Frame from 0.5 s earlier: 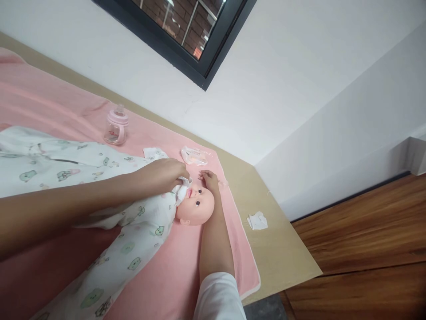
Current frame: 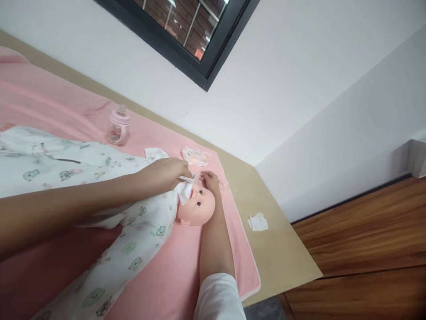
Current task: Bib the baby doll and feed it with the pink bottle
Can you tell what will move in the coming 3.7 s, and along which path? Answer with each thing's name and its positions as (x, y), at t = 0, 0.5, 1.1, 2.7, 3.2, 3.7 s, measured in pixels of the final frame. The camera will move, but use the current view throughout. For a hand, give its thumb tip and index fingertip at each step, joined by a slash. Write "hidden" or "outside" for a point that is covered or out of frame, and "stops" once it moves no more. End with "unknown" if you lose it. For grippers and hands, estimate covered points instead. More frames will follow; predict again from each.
small white cloth: (185, 188) (185, 191) (186, 193) (172, 148) (175, 154) (177, 159)
left hand: (182, 178)/(180, 186) (174, 182)/(190, 192) (175, 183)/(191, 194) (168, 143)/(175, 150) unknown
right hand: (203, 174)/(202, 172) (204, 174)/(202, 172) (204, 174)/(202, 172) (202, 154)/(204, 137) (177, 157)/(180, 127) (187, 157)/(183, 143)

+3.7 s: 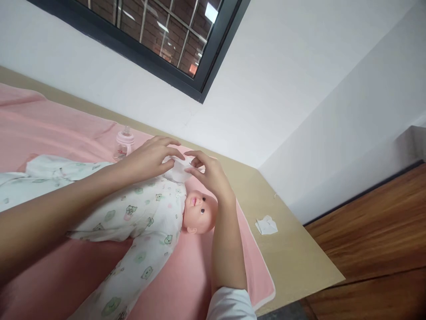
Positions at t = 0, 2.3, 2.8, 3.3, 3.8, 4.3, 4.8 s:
pink baby bottle: (124, 145) (124, 144) (125, 145) (127, 147) (135, 138) (162, 147) (170, 160)
clear bottle cap: hidden hidden (223, 191) (225, 189) (229, 186) (238, 160) (198, 147)
small white cloth: (179, 170) (197, 162) stops
left hand: (173, 159)/(181, 159) (123, 148)/(129, 135) (127, 150)/(129, 136) (129, 149)/(131, 141) (139, 143)/(138, 128) (165, 155)/(170, 135) (172, 168)/(182, 138)
right hand: (187, 167)/(183, 155) (220, 170)/(221, 163) (224, 188)/(234, 184) (223, 188)/(232, 183) (224, 184)/(236, 183) (234, 158)/(237, 154) (187, 154)/(208, 131)

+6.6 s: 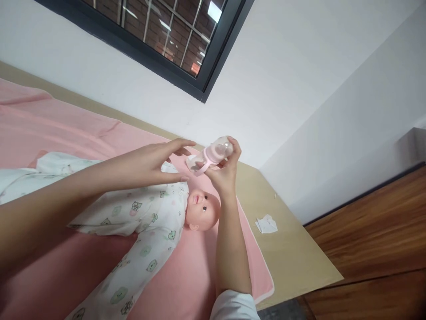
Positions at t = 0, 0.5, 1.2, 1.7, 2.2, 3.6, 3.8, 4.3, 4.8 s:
pink baby bottle: (206, 158) (231, 171) (229, 183) stops
clear bottle cap: (223, 147) (239, 165) (235, 177) stops
left hand: (190, 176)/(196, 144) outside/(186, 311) unknown
right hand: (196, 162)/(227, 135) (226, 170)/(243, 159) (226, 183)/(239, 172) (225, 183)/(240, 175) (226, 187)/(238, 178) (228, 196)/(226, 192) stops

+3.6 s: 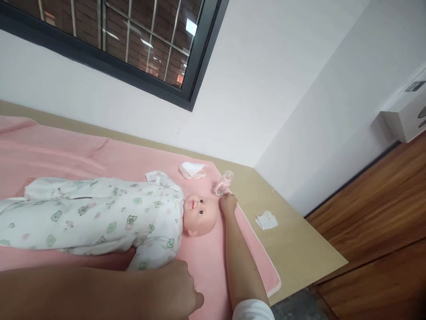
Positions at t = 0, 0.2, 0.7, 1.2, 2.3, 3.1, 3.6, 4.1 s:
pink baby bottle: (223, 185) (223, 185) (223, 185) (223, 185) (223, 185) (223, 184) (203, 166) (169, 181)
clear bottle cap: (228, 177) (228, 177) (228, 177) (228, 177) (228, 177) (228, 178) (224, 161) (192, 173)
left hand: (184, 318)/(184, 306) (184, 319)/(184, 307) outside/(184, 309) outside/(184, 308) outside/(184, 307) (186, 318)/(181, 301) (178, 176)/(186, 168) (170, 189)/(185, 166)
right hand: (225, 197)/(224, 194) (225, 197)/(225, 193) (225, 197)/(224, 194) (225, 196)/(224, 194) (225, 198)/(225, 192) (221, 178)/(227, 171) (212, 166)/(224, 149) (180, 182)/(189, 156)

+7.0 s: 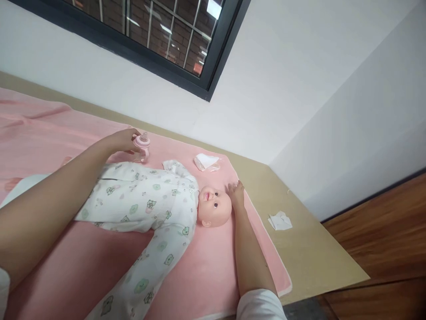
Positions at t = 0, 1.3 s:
clear bottle cap: (230, 188) (219, 186)
left hand: (144, 152)/(143, 139) (195, 159)/(193, 152)
right hand: (230, 183)/(239, 180) (222, 181)/(219, 182)

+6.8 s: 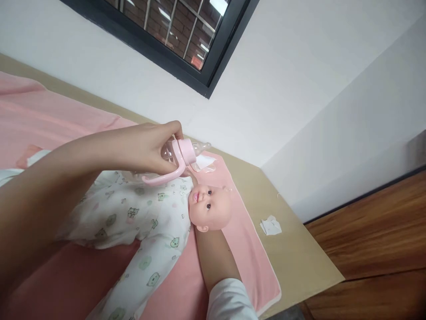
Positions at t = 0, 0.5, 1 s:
pink baby bottle: (172, 157) (168, 185) (171, 188)
left hand: (174, 168)/(174, 146) (156, 186)/(183, 177) (153, 188)/(172, 185)

